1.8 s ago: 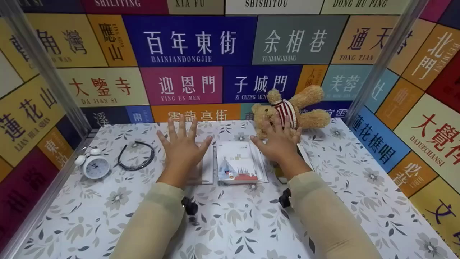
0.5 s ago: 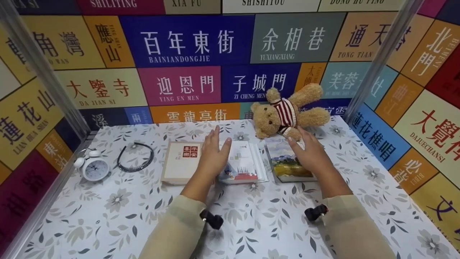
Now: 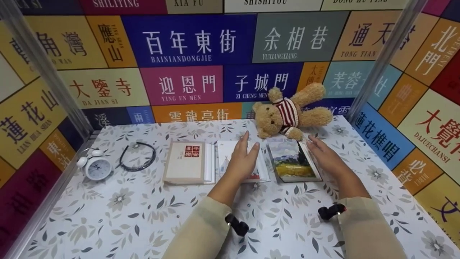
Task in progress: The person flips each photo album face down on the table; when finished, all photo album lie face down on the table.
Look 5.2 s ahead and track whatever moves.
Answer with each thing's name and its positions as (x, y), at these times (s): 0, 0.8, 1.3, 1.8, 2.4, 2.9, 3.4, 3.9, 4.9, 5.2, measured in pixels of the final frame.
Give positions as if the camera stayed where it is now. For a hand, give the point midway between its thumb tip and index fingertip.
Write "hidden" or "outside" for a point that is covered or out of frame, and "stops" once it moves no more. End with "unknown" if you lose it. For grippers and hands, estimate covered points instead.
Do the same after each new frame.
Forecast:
green album with landscape painting cover: (293, 160) (291, 160) (289, 159) (288, 156) (282, 152) (285, 149) (288, 150) (295, 153) (293, 159) (295, 160)
left hand: (257, 134) (280, 149) (282, 158) (281, 153) (279, 141) (285, 142) (288, 146) (293, 156) (286, 155) (279, 148)
right hand: (312, 135) (311, 149) (304, 155) (299, 155) (287, 144) (295, 132) (299, 131) (307, 133) (314, 148) (306, 140)

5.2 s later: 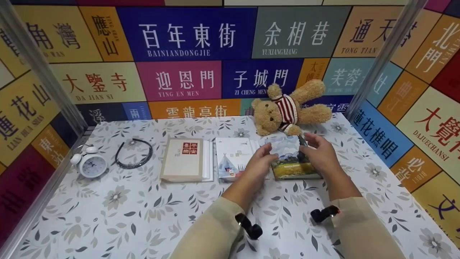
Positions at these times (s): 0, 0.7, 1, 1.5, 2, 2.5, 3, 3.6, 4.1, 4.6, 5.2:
white and light blue illustrated album: (236, 158) (236, 158) (236, 158) (239, 159) (236, 157) (236, 153) (233, 149) (236, 150) (238, 151) (244, 152) (242, 153)
left hand: (279, 145) (242, 136) (225, 135) (223, 142) (220, 140) (227, 139) (231, 129) (238, 132) (232, 137) (235, 143) (240, 151)
right hand: (305, 137) (261, 132) (255, 132) (256, 140) (249, 146) (245, 149) (239, 140) (245, 132) (246, 137) (252, 134) (255, 136)

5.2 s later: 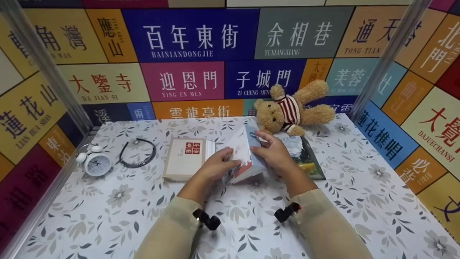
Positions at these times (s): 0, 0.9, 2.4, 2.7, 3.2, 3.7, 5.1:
left hand: (242, 151) (243, 161) (188, 137) (178, 138) unknown
right hand: (257, 136) (261, 146) (211, 141) (206, 145) (204, 149) (199, 153) (198, 138)

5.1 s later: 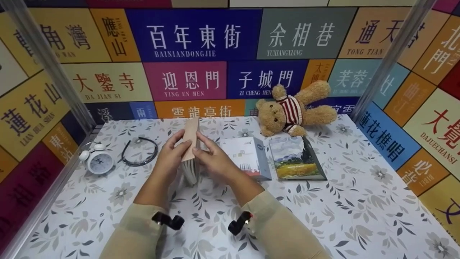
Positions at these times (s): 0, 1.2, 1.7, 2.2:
beige album with red Chinese characters: (190, 150) (198, 154) (197, 157) (195, 159)
left hand: (192, 131) (195, 144) (189, 145) (184, 144)
right hand: (200, 137) (213, 139) (213, 145) (214, 148)

